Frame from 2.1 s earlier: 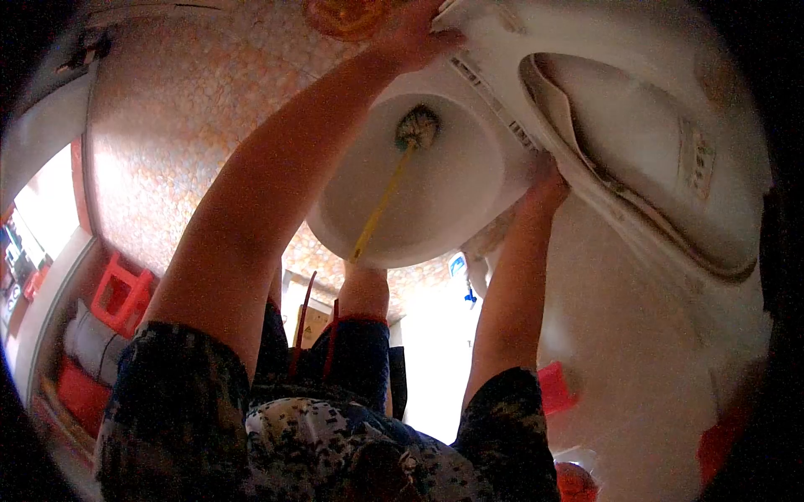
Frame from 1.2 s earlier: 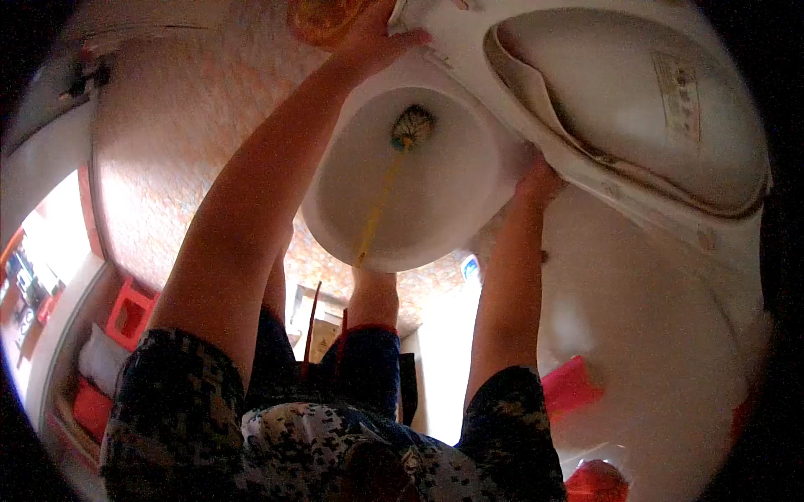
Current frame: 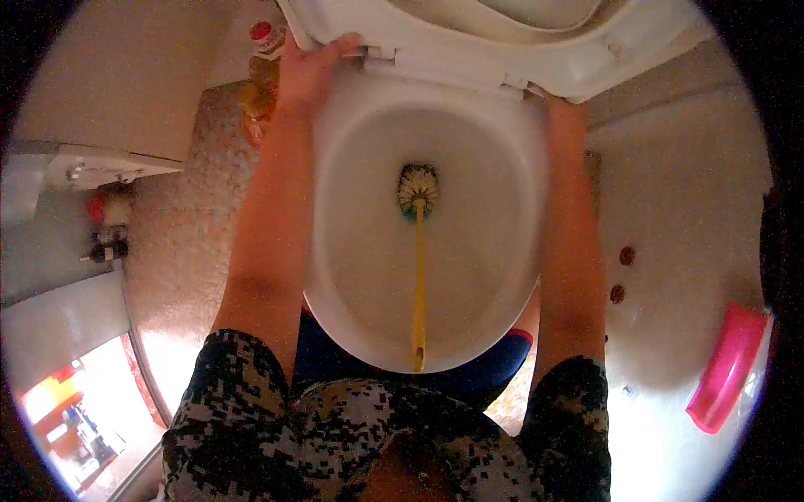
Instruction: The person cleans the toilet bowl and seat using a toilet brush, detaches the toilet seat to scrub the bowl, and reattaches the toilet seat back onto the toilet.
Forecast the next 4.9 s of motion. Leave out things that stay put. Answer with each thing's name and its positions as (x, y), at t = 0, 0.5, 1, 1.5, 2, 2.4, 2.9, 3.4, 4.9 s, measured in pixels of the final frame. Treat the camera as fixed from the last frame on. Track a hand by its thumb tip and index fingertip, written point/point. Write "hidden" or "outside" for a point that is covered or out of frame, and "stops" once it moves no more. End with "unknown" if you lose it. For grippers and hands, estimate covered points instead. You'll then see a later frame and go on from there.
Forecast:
white toilet seat with lid: (484, 31) (463, 52) (481, 55) (488, 51) (475, 61) (452, 65) (439, 68) (442, 58) (475, 20)
right hand: (543, 70)/(558, 63) (537, 62)/(558, 63) (541, 77)/(557, 69) (541, 82)/(554, 83) (536, 83)/(554, 76) (537, 77)/(559, 70) (538, 71)/(556, 64) (539, 76)/(551, 65) (521, 59)/(546, 54)

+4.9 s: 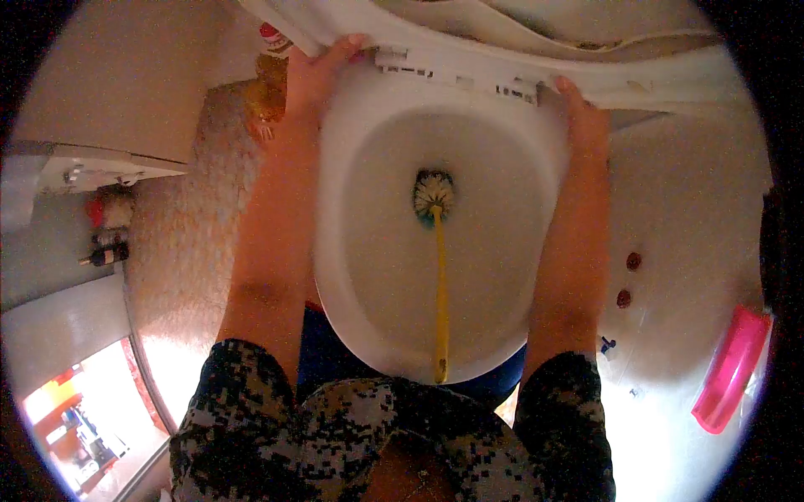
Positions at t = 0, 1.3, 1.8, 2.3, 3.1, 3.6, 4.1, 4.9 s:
white toilet seat with lid: (515, 31) (535, 19) (557, 2) (666, 118) (685, 265) (702, 228) (678, 189) (676, 182)
left hand: (359, 41)/(345, 31) (352, 50)/(329, 34) (368, 28)/(348, 5) (435, 108)/(395, 49) (467, 303)/(510, 194) (511, 277)/(556, 148) (446, 87)/(453, 52) (435, 89)/(442, 43)
right hand: (556, 74)/(576, 69) (568, 81)/(578, 75) (595, 92)/(596, 91) (672, 150)/(651, 116) (679, 251)/(672, 218) (689, 253)/(681, 223) (687, 240)/(686, 218) (688, 240)/(686, 220)

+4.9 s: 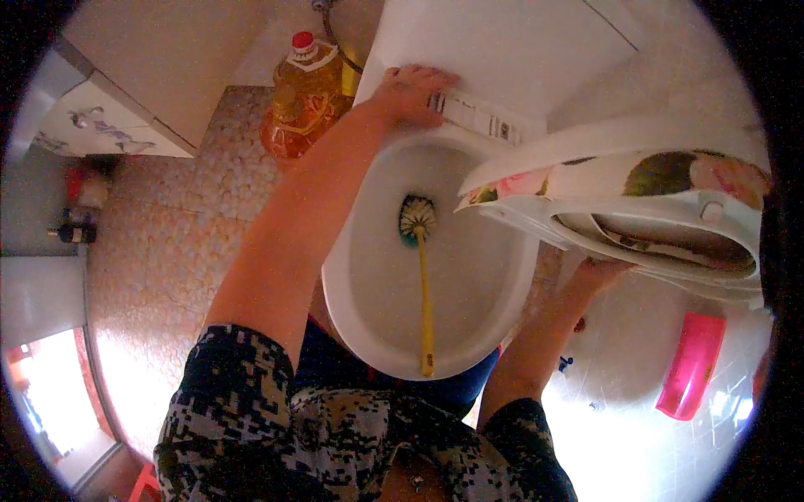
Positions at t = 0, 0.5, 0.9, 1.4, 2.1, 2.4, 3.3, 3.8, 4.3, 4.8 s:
white toilet seat with lid: (628, 211) (634, 209) (638, 213) (638, 216) (635, 172) (549, 47) (544, 77) (535, 70) (535, 76) (517, 75)
left hand: (440, 122)/(452, 85) (478, 141)/(487, 110) (478, 138)/(482, 102) (482, 135)/(482, 106) (490, 163)/(472, 95) (411, 66)/(392, 32) (418, 65)/(394, 31) (421, 55)/(396, 27) (431, 53)/(403, 22) (422, 50)/(395, 25)
right hand: (639, 254)/(637, 241) (641, 262)/(638, 236) (641, 261)/(635, 237) (644, 257)/(637, 234) (618, 219)/(629, 212) (581, 138)/(597, 139) (584, 145)/(577, 140) (584, 138)/(573, 131) (581, 143)/(575, 140) (574, 141)/(573, 134)

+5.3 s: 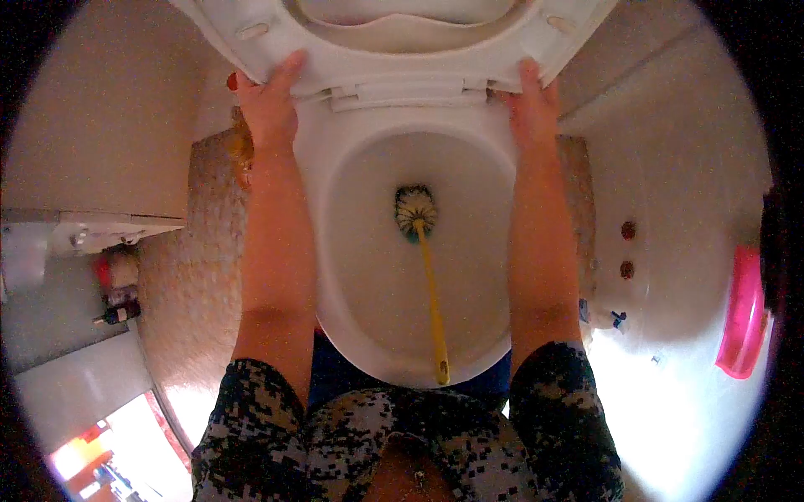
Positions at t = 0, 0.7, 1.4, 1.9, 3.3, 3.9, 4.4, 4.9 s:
white toilet seat with lid: (402, 35) (421, 42) (424, 39) (416, 45) (404, 7) (407, 235) (416, 250) (367, 238)
left hand: (297, 57)/(266, 48) (306, 50)/(276, 39) (306, 49)/(279, 40) (301, 55)/(274, 46) (284, 108)/(272, 103) (97, 305)/(135, 242) (235, 339)/(254, 309) (284, 344)/(274, 323)
right hand: (527, 61)/(528, 54) (538, 68)/(542, 61) (527, 71)/(539, 61) (522, 64)/(538, 55) (504, 89)/(533, 68) (626, 192)/(573, 176) (575, 228)/(570, 236) (378, 118)/(421, 78)

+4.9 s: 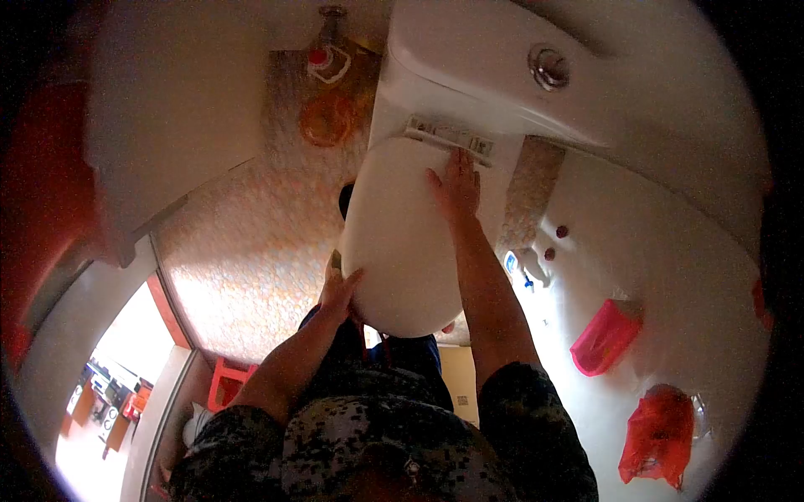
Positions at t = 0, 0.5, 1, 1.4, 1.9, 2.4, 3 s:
left hand: (362, 271)/(344, 252) (363, 268)/(357, 266) (363, 268)/(353, 262) (364, 275)/(349, 263) stops
right hand: (429, 173)/(459, 150) (424, 162)/(457, 141) (441, 158)/(465, 138) (435, 173)/(449, 154) (435, 184)/(447, 160) (472, 208)/(502, 197) (448, 160)/(462, 156)

